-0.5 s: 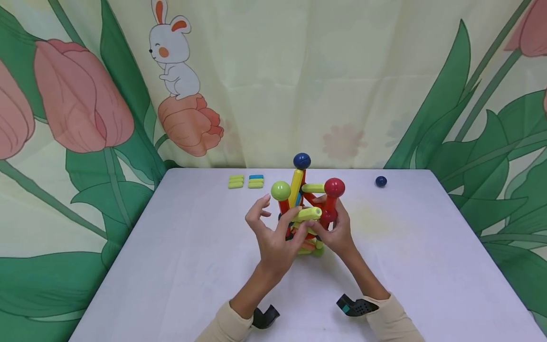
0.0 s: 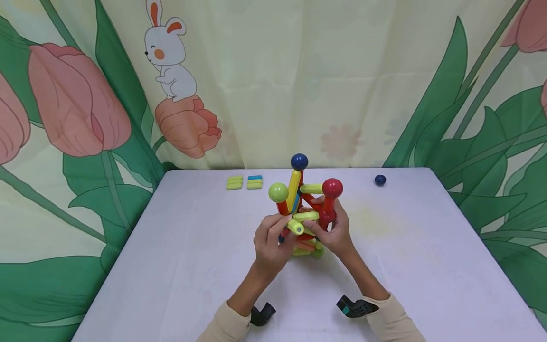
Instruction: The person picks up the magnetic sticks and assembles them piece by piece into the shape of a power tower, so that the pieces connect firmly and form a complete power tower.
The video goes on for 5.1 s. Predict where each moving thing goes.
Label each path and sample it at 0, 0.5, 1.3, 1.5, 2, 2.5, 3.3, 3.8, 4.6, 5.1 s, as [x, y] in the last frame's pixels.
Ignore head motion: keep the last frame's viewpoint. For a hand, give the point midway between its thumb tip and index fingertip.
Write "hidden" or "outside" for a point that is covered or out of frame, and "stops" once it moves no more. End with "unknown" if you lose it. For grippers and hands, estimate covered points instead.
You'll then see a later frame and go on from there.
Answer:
light green magnetic stick: [295, 226] [297, 233] [306, 210] [305, 207] [305, 206] [310, 204] stops
light green magnetic stick: [234, 186] [234, 186] [234, 186] [234, 186] [234, 186] [234, 186] [234, 186] [234, 186] [239, 186] [290, 140]
left hand: [297, 223] [304, 229] [313, 213] [315, 215] [300, 211] [282, 191] [290, 204] [240, 187] [243, 186] [293, 145]

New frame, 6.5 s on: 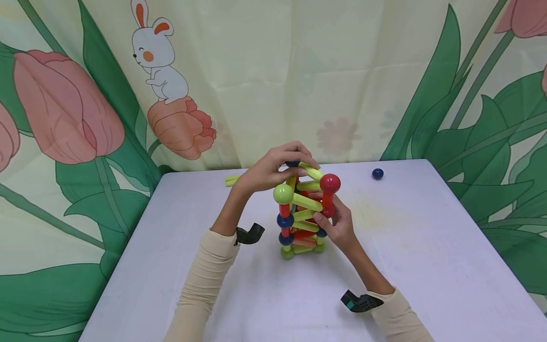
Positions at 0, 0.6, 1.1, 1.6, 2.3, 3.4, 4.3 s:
light green magnetic stick: [232, 182] [234, 182] [235, 182] [232, 190] [262, 162] [307, 187] [309, 189]
left hand: [314, 171] [280, 149] [236, 179] [235, 189] [265, 162] [319, 189] [260, 157]

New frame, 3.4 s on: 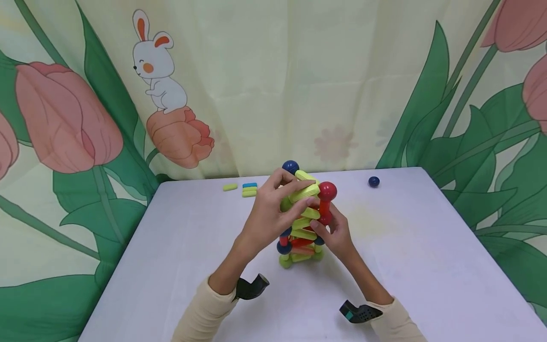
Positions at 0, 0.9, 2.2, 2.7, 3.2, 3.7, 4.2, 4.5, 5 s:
light green magnetic stick: [230, 187] hidden [229, 181] [265, 172] [282, 180] [284, 183] [288, 184] [290, 179] [288, 178]
left hand: [315, 195] [258, 165] [232, 181] [266, 169] [280, 167] [288, 171] [290, 172] [293, 168] [290, 166]

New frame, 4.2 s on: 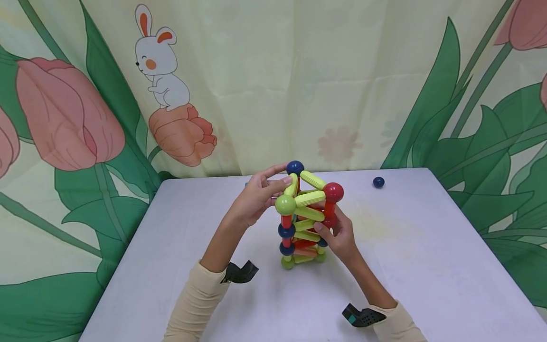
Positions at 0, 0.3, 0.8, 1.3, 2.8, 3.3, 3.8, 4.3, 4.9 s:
light green magnetic stick: hidden hidden hidden hidden [273, 161] [297, 143] [302, 146] stops
left hand: [294, 173] [297, 168] [295, 167] [281, 163] [278, 164] [302, 144] [304, 146] [264, 160] [256, 190]

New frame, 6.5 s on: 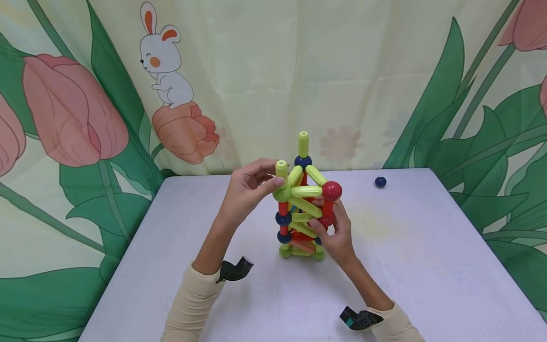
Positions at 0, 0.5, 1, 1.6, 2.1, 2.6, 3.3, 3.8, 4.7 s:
light blue magnetic stick: [255, 182] [255, 182] [256, 184] [252, 180] [245, 179] [330, 180] [334, 172] stops
left hand: [286, 173] [259, 164] [261, 187] [255, 179] [254, 177] [335, 186] [342, 173] [322, 178] [295, 187]
right hand: [315, 210] [315, 210] [315, 212] [315, 212] [315, 211] [317, 212] [317, 213] [345, 201] [378, 183]

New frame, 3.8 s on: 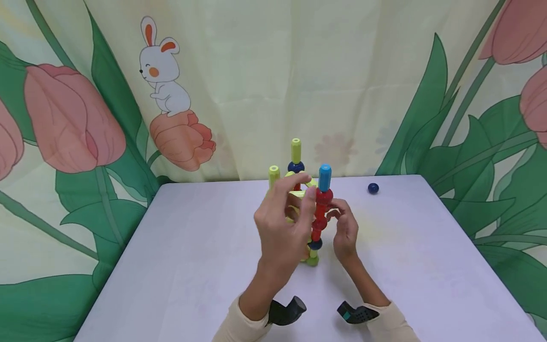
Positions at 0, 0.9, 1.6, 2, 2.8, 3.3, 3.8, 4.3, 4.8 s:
light green magnetic stick: [296, 150] [296, 150] [296, 150] [296, 150] [293, 159] [292, 166] [293, 166] hidden hidden
light green magnetic stick: [274, 176] [274, 176] [274, 176] [274, 176] [277, 177] [280, 176] [280, 177] [284, 178] [288, 179]
light blue magnetic stick: [325, 178] [325, 178] [325, 178] [325, 178] [325, 178] [325, 178] [325, 178] [313, 177] [311, 178]
dark blue magnetic ball: [373, 188] [369, 189] [320, 136] [293, 134] [291, 143] [286, 154] [292, 154] stops
left hand: [312, 181] [288, 191] [285, 194] [283, 193] [282, 188] [283, 185] [284, 183] [285, 182] [288, 186]
right hand: [337, 205] [371, 188] [326, 136] [301, 132] [295, 158] [301, 155] [333, 174] [317, 182] [317, 184]

